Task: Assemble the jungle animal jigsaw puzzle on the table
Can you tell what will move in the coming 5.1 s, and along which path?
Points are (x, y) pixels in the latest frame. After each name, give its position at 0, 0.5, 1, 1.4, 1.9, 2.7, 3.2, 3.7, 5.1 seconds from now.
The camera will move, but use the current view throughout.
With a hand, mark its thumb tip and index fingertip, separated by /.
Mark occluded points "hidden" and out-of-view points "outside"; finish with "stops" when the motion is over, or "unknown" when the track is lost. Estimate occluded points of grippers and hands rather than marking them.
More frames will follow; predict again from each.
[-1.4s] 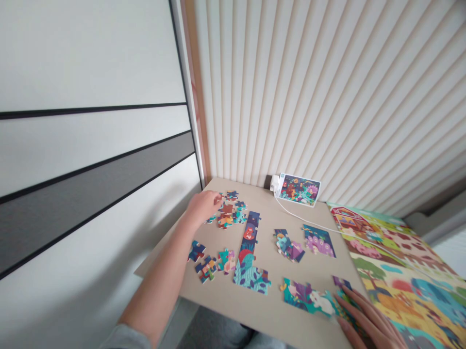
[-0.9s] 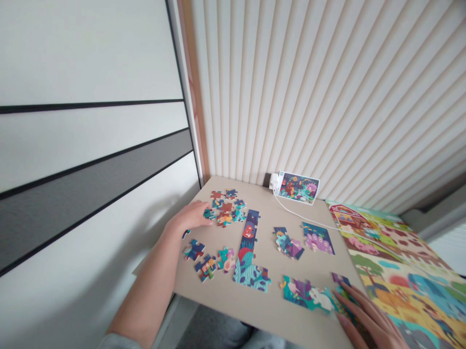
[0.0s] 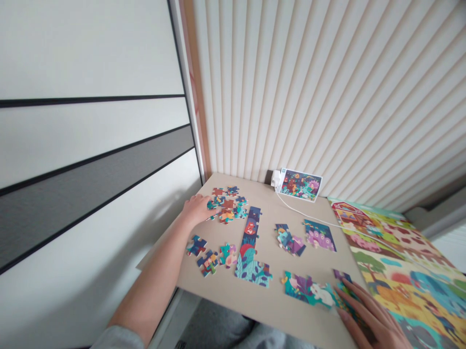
dark blue and teal puzzle piece: (240, 202) (240, 202) (240, 202) (240, 202) (241, 200) (261, 220) (270, 250) (269, 250) (290, 244)
purple puzzle piece: (296, 246) (296, 246) (296, 246) (296, 246) (296, 246) (296, 246) (296, 246) (296, 246) (314, 252)
orange and teal puzzle piece: (226, 215) (226, 214) (218, 224) stops
left hand: (218, 209)/(212, 202) (229, 219)/(231, 209) (225, 211)/(225, 215) (242, 204)/(240, 199) (240, 203)/(240, 197) (259, 216)/(258, 212) (271, 244)/(272, 239) (265, 242)/(270, 243) (225, 203)/(222, 204)
right hand: (346, 320)/(338, 292) (345, 320)/(338, 291) (345, 319)/(338, 290) (345, 319)/(338, 290) (345, 318)/(338, 291) (349, 313)/(339, 289) (284, 268)/(277, 251) (282, 267)/(274, 256) (322, 263)/(316, 242)

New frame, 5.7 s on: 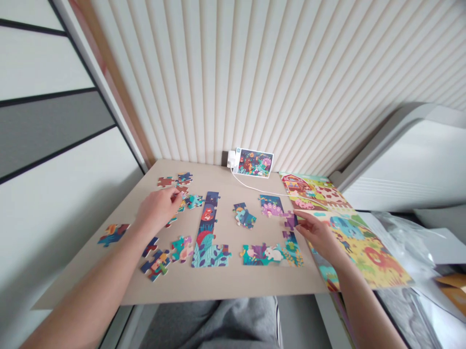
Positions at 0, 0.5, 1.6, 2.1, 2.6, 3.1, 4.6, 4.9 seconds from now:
purple puzzle piece: (291, 220) (287, 223) (281, 226) (280, 224) (280, 224) (279, 224) (282, 226) (283, 226)
left hand: (182, 195)/(180, 198) (284, 308)/(282, 292) (305, 293)/(299, 259) (306, 293)/(298, 260) (307, 292)/(299, 259) (305, 292)/(298, 259) (228, 276)/(237, 266) (204, 262)/(208, 249)
right hand: (297, 226)/(294, 212) (294, 227)/(288, 215) (288, 228)/(279, 220) (284, 228)/(276, 217) (283, 228)/(276, 217) (284, 229)/(277, 219) (281, 240)/(274, 230) (271, 263)/(262, 249)

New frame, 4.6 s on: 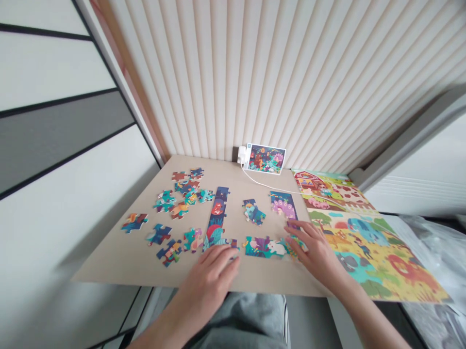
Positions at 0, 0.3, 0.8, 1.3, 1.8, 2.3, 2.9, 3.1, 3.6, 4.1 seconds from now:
left hand: (235, 270)/(244, 261) (212, 254)/(216, 242) (214, 250)/(218, 238) (211, 253)/(220, 243) (212, 252)/(217, 235) (210, 252)/(215, 237) (183, 261)/(195, 246) (144, 249)/(151, 236) (136, 247)/(141, 235) (138, 247)/(141, 236)
right hand: (290, 238)/(283, 228) (280, 261)/(270, 246) (281, 259)/(271, 244) (281, 259)/(271, 246) (281, 259)/(271, 246) (281, 259)/(272, 246) (282, 260)/(272, 245) (281, 260)/(272, 245) (281, 260)/(273, 246) (259, 219)/(254, 207)

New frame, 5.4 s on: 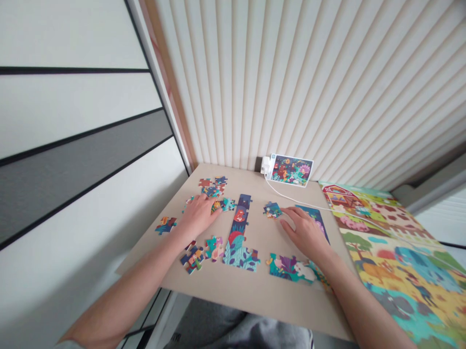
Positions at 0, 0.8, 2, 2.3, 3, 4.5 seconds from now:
puzzle strip with white rabbit: (292, 269) (292, 269) (280, 260) (281, 263) (287, 264) (287, 264)
puzzle piece with yellow leaf: hidden (206, 193) (261, 259) stops
left hand: (220, 208)/(217, 201) (212, 194)/(211, 193) (248, 266)/(258, 250) (242, 264)/(262, 258) (237, 262)/(256, 257) (243, 276)/(257, 267)
right hand: (285, 220)/(279, 210) (289, 216)/(283, 210) (267, 254)/(267, 254) (268, 259)/(272, 255) (279, 276)/(273, 263) (281, 274)/(271, 260)

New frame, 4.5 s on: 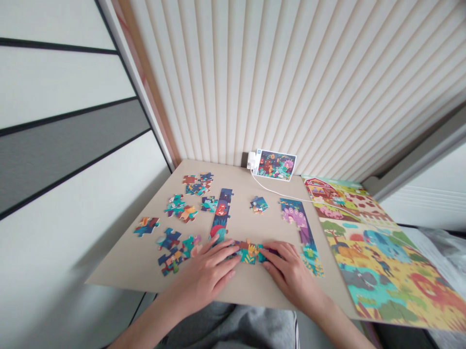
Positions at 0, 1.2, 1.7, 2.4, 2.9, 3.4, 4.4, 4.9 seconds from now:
dark blue and teal puzzle piece: (259, 204) (259, 204) (259, 204) (259, 204) (259, 204) (259, 204) (259, 206) (273, 202)
puzzle strip with white rabbit: (273, 254) (272, 254) (273, 255) (277, 257) (286, 263) stops
L-shaped puzzle section with leaves: (218, 231) (219, 232) (218, 231) (219, 231) (225, 237) stops
puzzle piece with yellow leaf: (250, 252) (251, 253) (251, 254) (253, 253) (258, 260) stops
left hand: (231, 270)/(244, 260) (235, 273)/(249, 261) (234, 271)/(249, 260) (225, 266)/(236, 249) (221, 268)/(237, 258) (240, 206)/(243, 207) (248, 217)/(256, 211) (234, 204)/(236, 199)
right hand: (267, 264)/(258, 252) (266, 265)/(257, 254) (266, 265)/(257, 256) (293, 265)/(286, 246) (316, 274)/(308, 255) (269, 217)/(265, 202) (263, 213)/(258, 201) (274, 208)/(271, 196)

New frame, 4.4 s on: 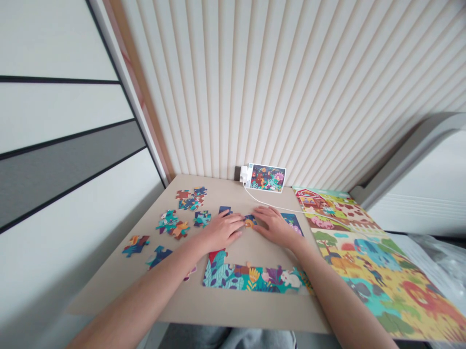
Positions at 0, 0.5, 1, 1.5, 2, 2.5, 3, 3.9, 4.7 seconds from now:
dark blue and teal puzzle piece: (252, 219) (266, 214) (262, 215) (258, 212) (241, 216) (240, 220) (248, 225) (252, 246) (250, 242)
blue and orange puzzle piece: (248, 223) (249, 223) (249, 223) (249, 223) (249, 223) (249, 223) (252, 227) (258, 234) (261, 232)
left hand: (240, 230)/(249, 224) (227, 218)/(229, 213) (226, 217)/(226, 211) (226, 217)/(226, 211) (226, 214)/(235, 204) (230, 218)/(238, 212) (239, 232)/(246, 230) (247, 252)/(251, 245) (248, 252)/(251, 239)
right hand: (256, 226)/(251, 214) (266, 221)/(263, 208) (266, 222)/(264, 209) (261, 218)/(259, 207) (249, 221)/(243, 210) (259, 215)/(251, 211) (264, 221)/(261, 210) (261, 235)/(259, 226) (264, 239)/(261, 227)

